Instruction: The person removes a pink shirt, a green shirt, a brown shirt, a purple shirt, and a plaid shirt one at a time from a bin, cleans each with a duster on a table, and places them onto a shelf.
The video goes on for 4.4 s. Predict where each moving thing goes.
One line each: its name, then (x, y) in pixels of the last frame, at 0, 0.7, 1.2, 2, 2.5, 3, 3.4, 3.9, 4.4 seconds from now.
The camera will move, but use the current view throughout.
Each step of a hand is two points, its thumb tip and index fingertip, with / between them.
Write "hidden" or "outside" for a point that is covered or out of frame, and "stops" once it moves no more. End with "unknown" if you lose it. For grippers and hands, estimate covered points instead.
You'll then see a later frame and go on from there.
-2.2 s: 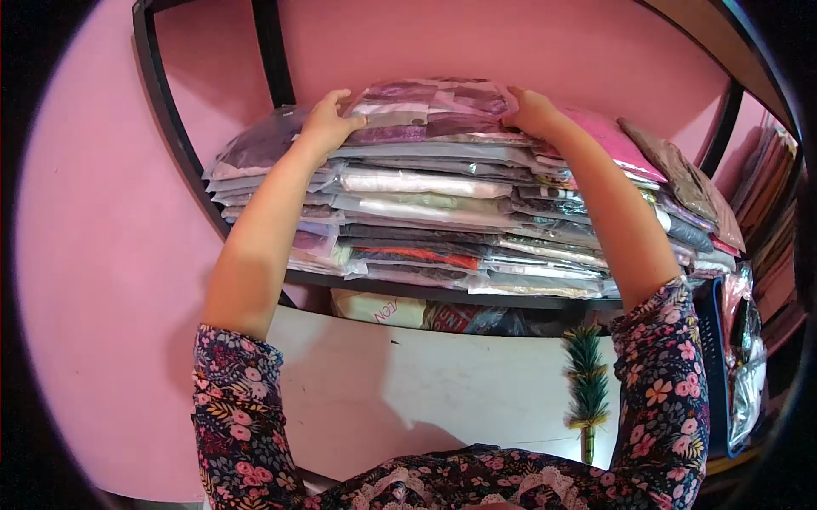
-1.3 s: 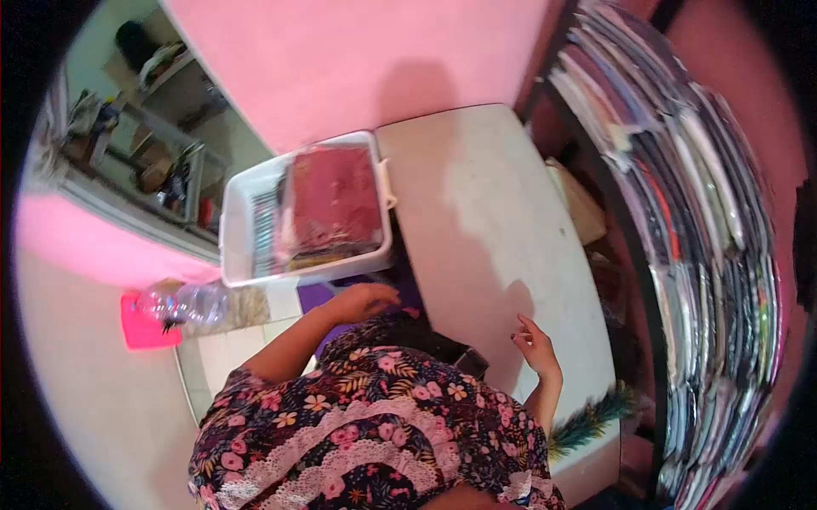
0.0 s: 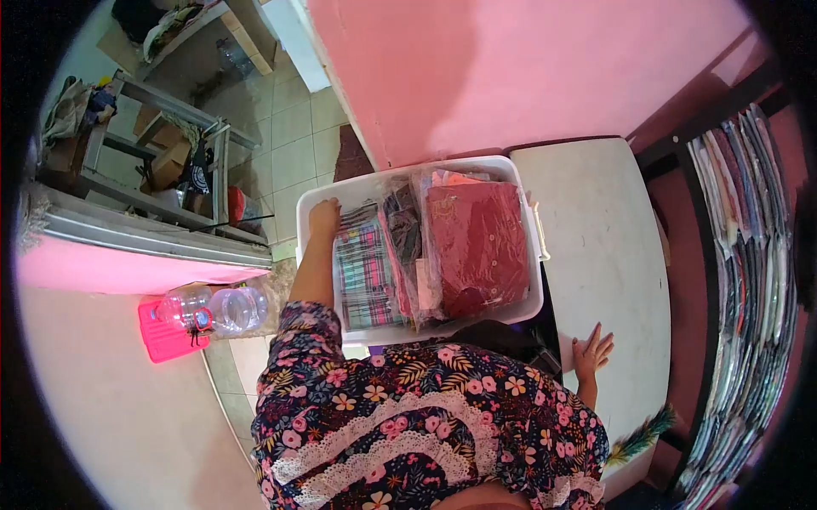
teal and pink plaid shirt in a plastic bag: (365, 265) (361, 199) (700, 229) (575, 313) (585, 309) (604, 315) stops
green and yellow feather duster: (638, 439) (638, 439) (642, 423) (620, 351) (612, 318) (546, 300) (630, 352) (582, 295) (637, 297)
left hand: (339, 210)/(336, 210) (280, 175)/(293, 165) (507, 35)/(530, 23) (514, 248)/(514, 239) (516, 251)/(510, 247) (531, 243)/(540, 222) (523, 299)/(544, 280) (521, 288)/(539, 278) (524, 289)/(543, 278)
right hand: (572, 343)/(601, 325) (561, 342)/(586, 324) (594, 425)/(613, 435) (552, 400)/(567, 398) (556, 379)/(572, 371) (532, 368)/(539, 360) (576, 394)/(590, 394) (555, 367)/(566, 355) (581, 347)/(594, 339)

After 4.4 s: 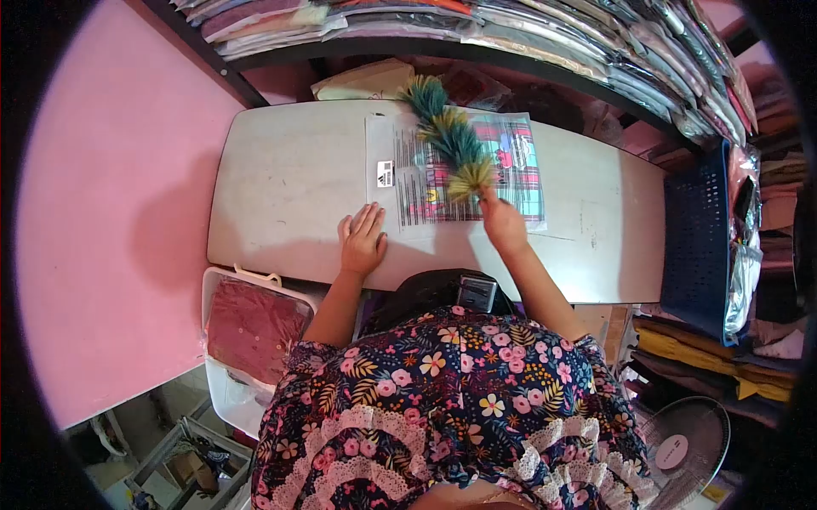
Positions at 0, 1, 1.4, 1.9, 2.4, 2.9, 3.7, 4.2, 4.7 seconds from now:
green and yellow feather duster: (456, 144) (452, 186) (456, 184) (418, 215) (416, 163) (397, 252) (421, 202) (447, 156) (497, 168)
right hand: (478, 210)/(479, 191) (510, 247)/(510, 228) (510, 250)/(511, 232) (495, 252)/(491, 234) (478, 216)/(475, 197) (477, 263)/(465, 246) (490, 232)/(488, 217) (488, 211)/(488, 194) (520, 249)/(524, 233)

